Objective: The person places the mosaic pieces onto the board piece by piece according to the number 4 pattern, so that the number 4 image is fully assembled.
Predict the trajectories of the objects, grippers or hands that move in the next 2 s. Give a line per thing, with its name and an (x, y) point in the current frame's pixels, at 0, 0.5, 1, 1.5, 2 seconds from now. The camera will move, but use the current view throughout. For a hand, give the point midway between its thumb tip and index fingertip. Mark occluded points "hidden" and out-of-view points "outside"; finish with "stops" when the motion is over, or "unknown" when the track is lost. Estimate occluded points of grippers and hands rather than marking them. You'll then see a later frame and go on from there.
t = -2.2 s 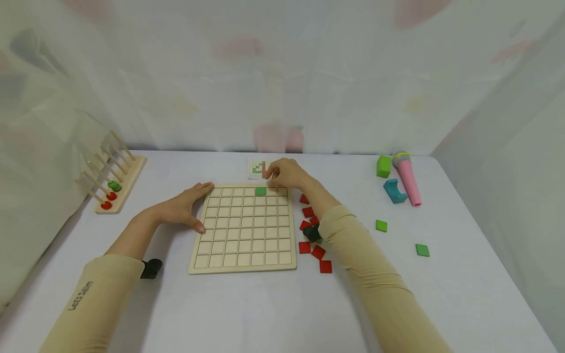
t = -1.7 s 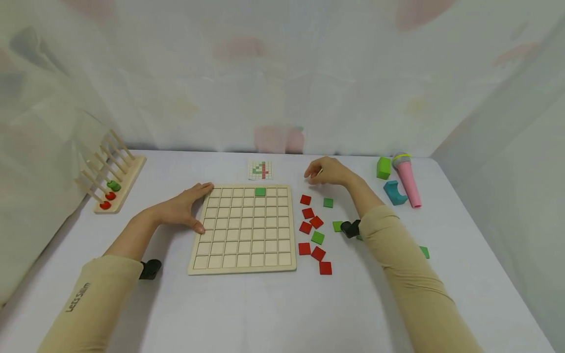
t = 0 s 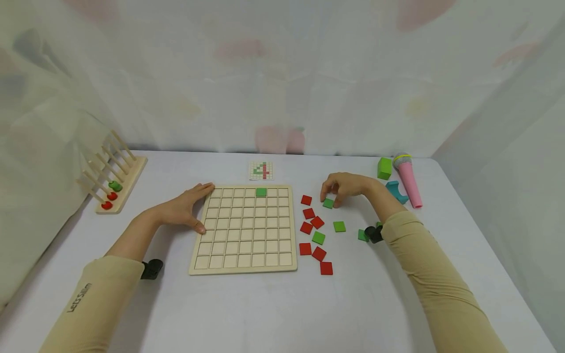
green square mosaic tile: (328, 203) (327, 200) (325, 194) (314, 184) (292, 183)
right hand: (323, 204) (323, 202) (321, 194) (308, 181) (286, 181)

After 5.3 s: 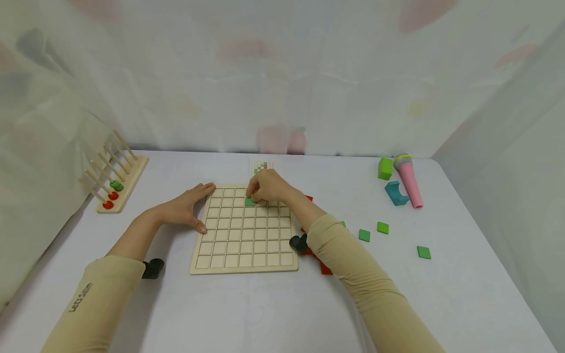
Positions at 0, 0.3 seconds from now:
right hand: (243, 198) (255, 187)

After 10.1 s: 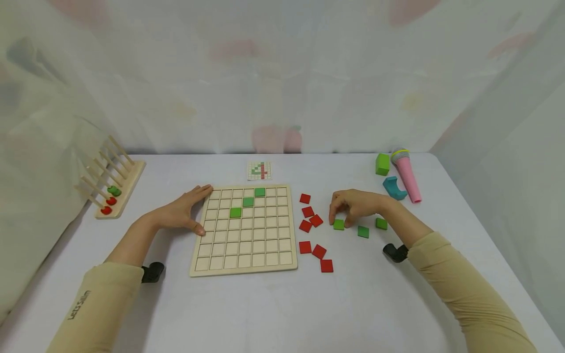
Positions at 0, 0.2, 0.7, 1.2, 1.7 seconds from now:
lime green square mosaic tile: (339, 225) (339, 224) (335, 215) (325, 205) (298, 195)
right hand: (333, 226) (333, 226) (330, 217) (319, 205) (289, 195)

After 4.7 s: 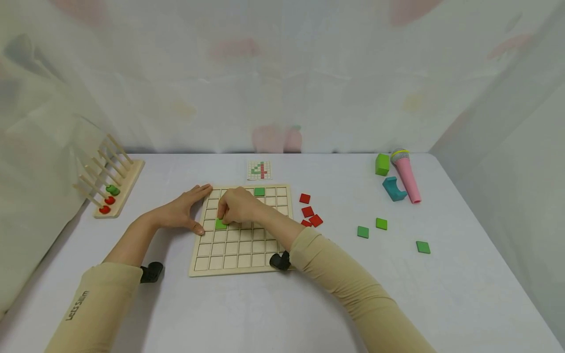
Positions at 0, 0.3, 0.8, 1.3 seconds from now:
right hand: (214, 222) (214, 220) (237, 201) (293, 192)

